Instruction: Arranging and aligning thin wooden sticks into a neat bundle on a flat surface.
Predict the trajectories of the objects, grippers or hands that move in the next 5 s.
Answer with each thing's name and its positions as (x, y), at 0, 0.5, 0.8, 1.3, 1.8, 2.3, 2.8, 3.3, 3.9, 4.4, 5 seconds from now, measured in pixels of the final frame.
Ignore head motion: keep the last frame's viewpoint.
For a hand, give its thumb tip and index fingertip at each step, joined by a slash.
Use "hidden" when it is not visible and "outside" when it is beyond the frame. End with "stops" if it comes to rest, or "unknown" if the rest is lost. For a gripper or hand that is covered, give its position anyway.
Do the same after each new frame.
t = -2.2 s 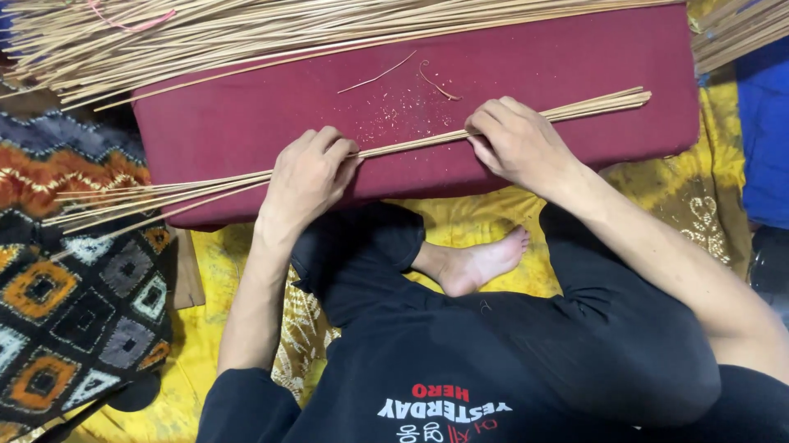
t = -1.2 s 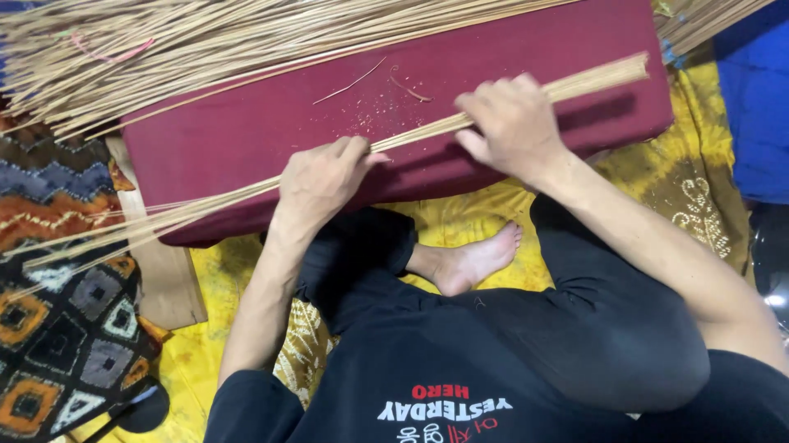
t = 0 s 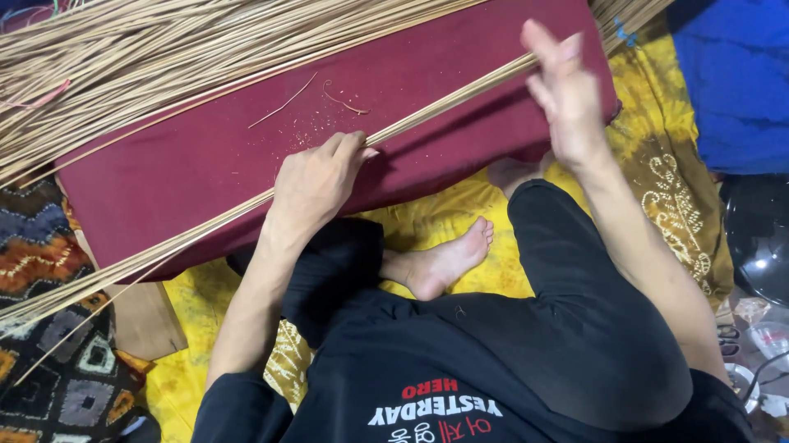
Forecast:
small bundle of thin wooden sticks: (290, 185) (282, 186) (272, 189) (268, 202) (274, 187) (274, 185) (277, 189) (278, 187) (273, 185) (261, 181) (261, 181)
left hand: (369, 149)/(355, 135) (370, 150)/(354, 142) (371, 150)/(355, 138) (379, 171)/(383, 155) (320, 178)/(311, 165) (325, 172)/(314, 168) (317, 173)/(313, 178) (315, 172)/(313, 179) (321, 169)/(312, 155) outside outside
right hand: (580, 52)/(529, 28) (558, 48)/(549, 16) (556, 50)/(527, 32) (402, 167)/(378, 144) (430, 137)/(397, 122) (434, 137)/(418, 114) (433, 133)/(426, 127) (430, 137)/(428, 132) (424, 143)/(417, 111) outside outside

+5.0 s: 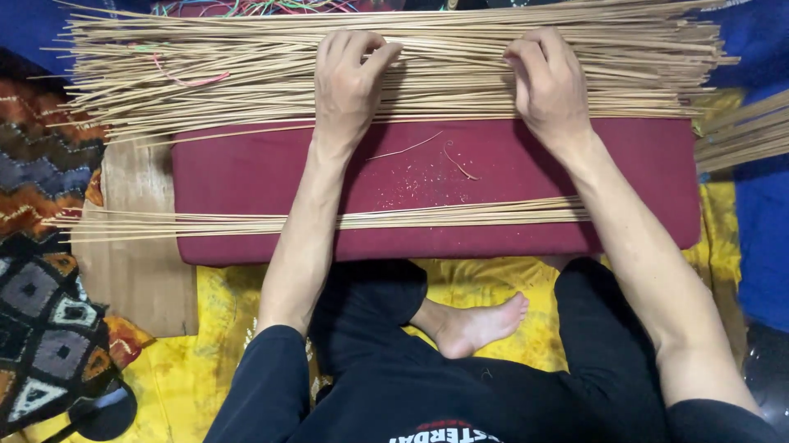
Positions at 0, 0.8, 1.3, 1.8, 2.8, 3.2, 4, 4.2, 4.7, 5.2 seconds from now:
single thin wooden stick: hidden (292, 158) (291, 186) (291, 197) (303, 217) (303, 224) (286, 203) (282, 200) (300, 206) (300, 206)
left hand: (388, 52)/(398, 40) (421, 139)/(443, 133) (425, 171)/(434, 161) (421, 179)/(430, 172) (445, 189)/(457, 182) (450, 195)/(460, 190) (416, 189)/(421, 187) (408, 189)/(412, 188) (427, 194)/(431, 193) (428, 198)/(428, 197)
right hand: (514, 57)/(512, 49) (521, 140)/(491, 124) (522, 174)/(512, 144) (550, 168)/(532, 158) (505, 181)/(491, 175) (481, 197)/(474, 188) (510, 181)/(501, 176) (495, 182)/(489, 178) (476, 191)/(465, 188) (480, 192)/(475, 193)

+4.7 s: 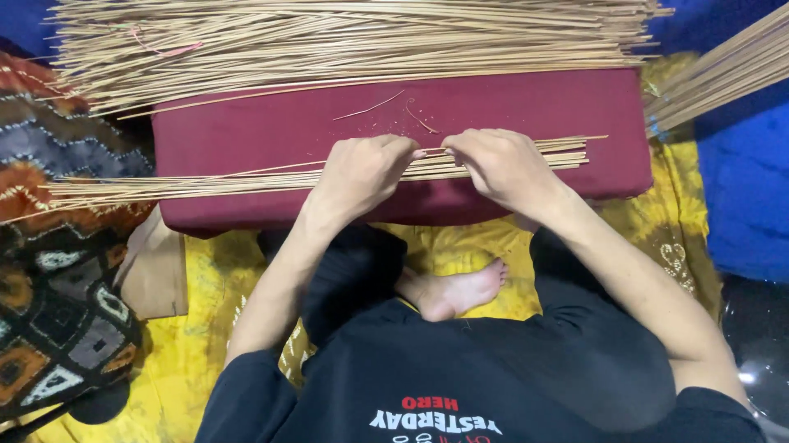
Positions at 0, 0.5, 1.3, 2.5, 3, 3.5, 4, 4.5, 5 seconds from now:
single thin wooden stick: (284, 167) (283, 167) (307, 154) (322, 152) (319, 153) (316, 159) (328, 140) (341, 145) (345, 152)
left hand: (410, 154)/(413, 154) (410, 157)/(411, 158) (396, 151)/(405, 147) (398, 155)/(390, 152) (406, 156)/(387, 152) (426, 154)/(411, 152) (407, 143)/(402, 140) (403, 146)/(394, 143) (396, 152)/(387, 151)
right hand: (457, 150)/(448, 148) (462, 151)/(458, 153) (474, 147)/(469, 141) (472, 142)/(466, 142) (468, 143)/(463, 142) (461, 147)/(456, 144) (479, 137)/(472, 137) (484, 138)/(477, 137) (484, 139)/(476, 131)

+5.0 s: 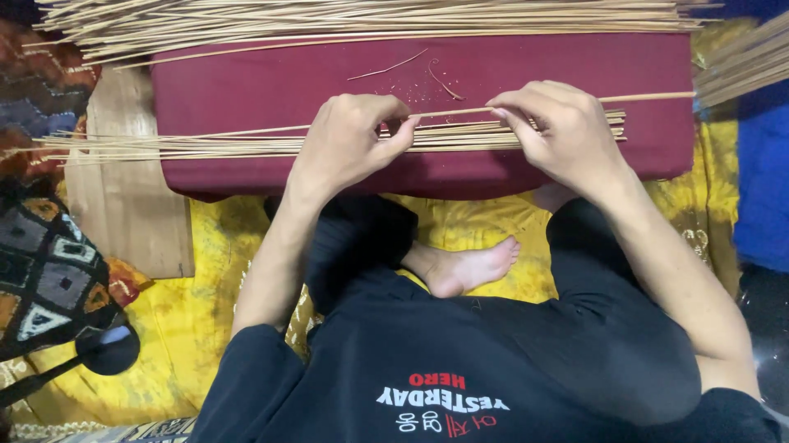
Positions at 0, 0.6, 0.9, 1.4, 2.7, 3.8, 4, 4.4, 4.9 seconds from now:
single thin wooden stick: (353, 122) (386, 128) (405, 122) (445, 112) (530, 143) (580, 162) (610, 166) (614, 165) (659, 190)
left hand: (408, 124)/(398, 123) (427, 130)/(427, 129) (418, 122)/(418, 124) (380, 115)/(386, 109) (422, 128)/(427, 127) (389, 127)/(389, 131) (402, 137)/(405, 144) (393, 133)/(389, 135) (412, 159)/(412, 163)
right hand: (502, 114)/(495, 105) (478, 124)/(472, 122) (475, 127)/(470, 123) (505, 113)/(495, 115) (482, 138)/(461, 140) (470, 146)/(450, 151) (466, 145)/(443, 154) (468, 145)/(447, 153) (443, 163)/(428, 176)

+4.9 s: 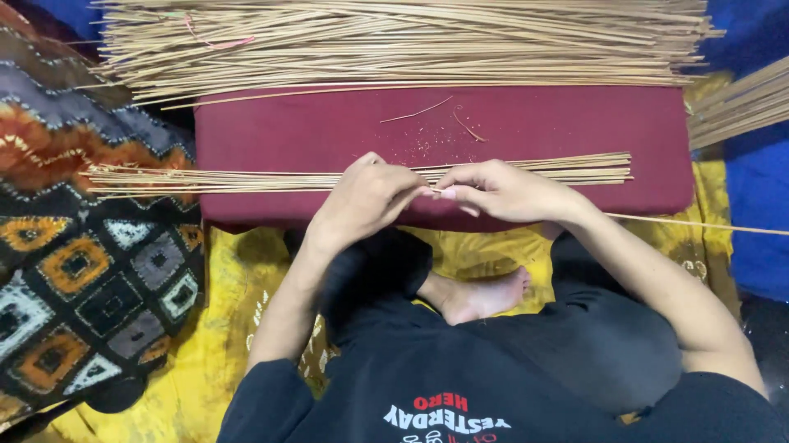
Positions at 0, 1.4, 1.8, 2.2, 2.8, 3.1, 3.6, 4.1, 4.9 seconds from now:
single thin wooden stick: (653, 219) (660, 217) (632, 229) (584, 195) (494, 168) (434, 150) (477, 174) (527, 169) (411, 162)
left hand: (423, 188)/(423, 192) (395, 142)/(409, 145) (411, 144)/(426, 145) (421, 150)/(433, 150) (404, 140)/(417, 138) (401, 139)/(413, 135) (438, 165)/(443, 155) (434, 165)/(439, 163) (433, 164)/(438, 160)
right hand: (451, 192)/(437, 204) (469, 172)/(450, 173) (462, 172)/(444, 175) (466, 166)/(452, 174) (470, 165)/(452, 172) (474, 162)/(461, 170) (468, 174)/(467, 187) (475, 170)/(465, 170) (473, 158)/(468, 154)

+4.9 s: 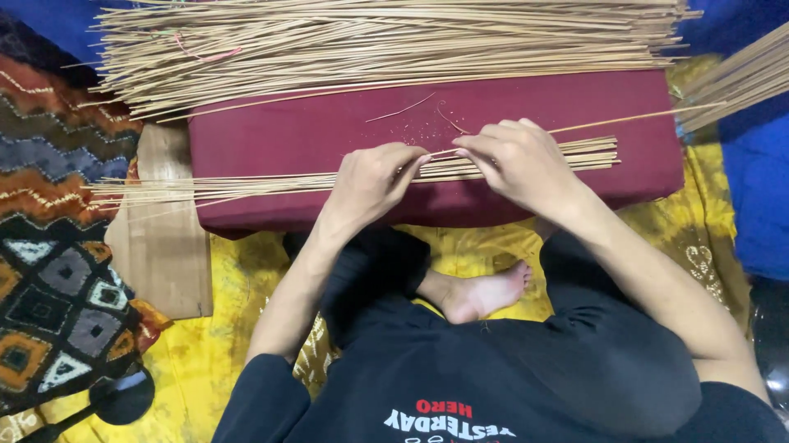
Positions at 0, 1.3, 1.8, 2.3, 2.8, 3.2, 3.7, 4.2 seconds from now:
single thin wooden stick: (401, 161) (301, 173) (263, 191) (263, 196) (261, 193) (261, 193) (259, 196) (246, 188)
left hand: (422, 162)/(428, 158) (410, 160)/(425, 155) (423, 164)/(436, 159) (422, 167)/(416, 165) (429, 162)/(413, 163) (415, 158)/(442, 149) (428, 157)/(446, 152) (434, 156)/(413, 162)
right hand: (464, 154)/(459, 150) (473, 150)/(467, 148) (463, 158)/(459, 156) (462, 161)/(460, 161) (467, 156)/(471, 157) (467, 153)/(459, 148) (463, 153)/(458, 148) (458, 155)/(483, 161)

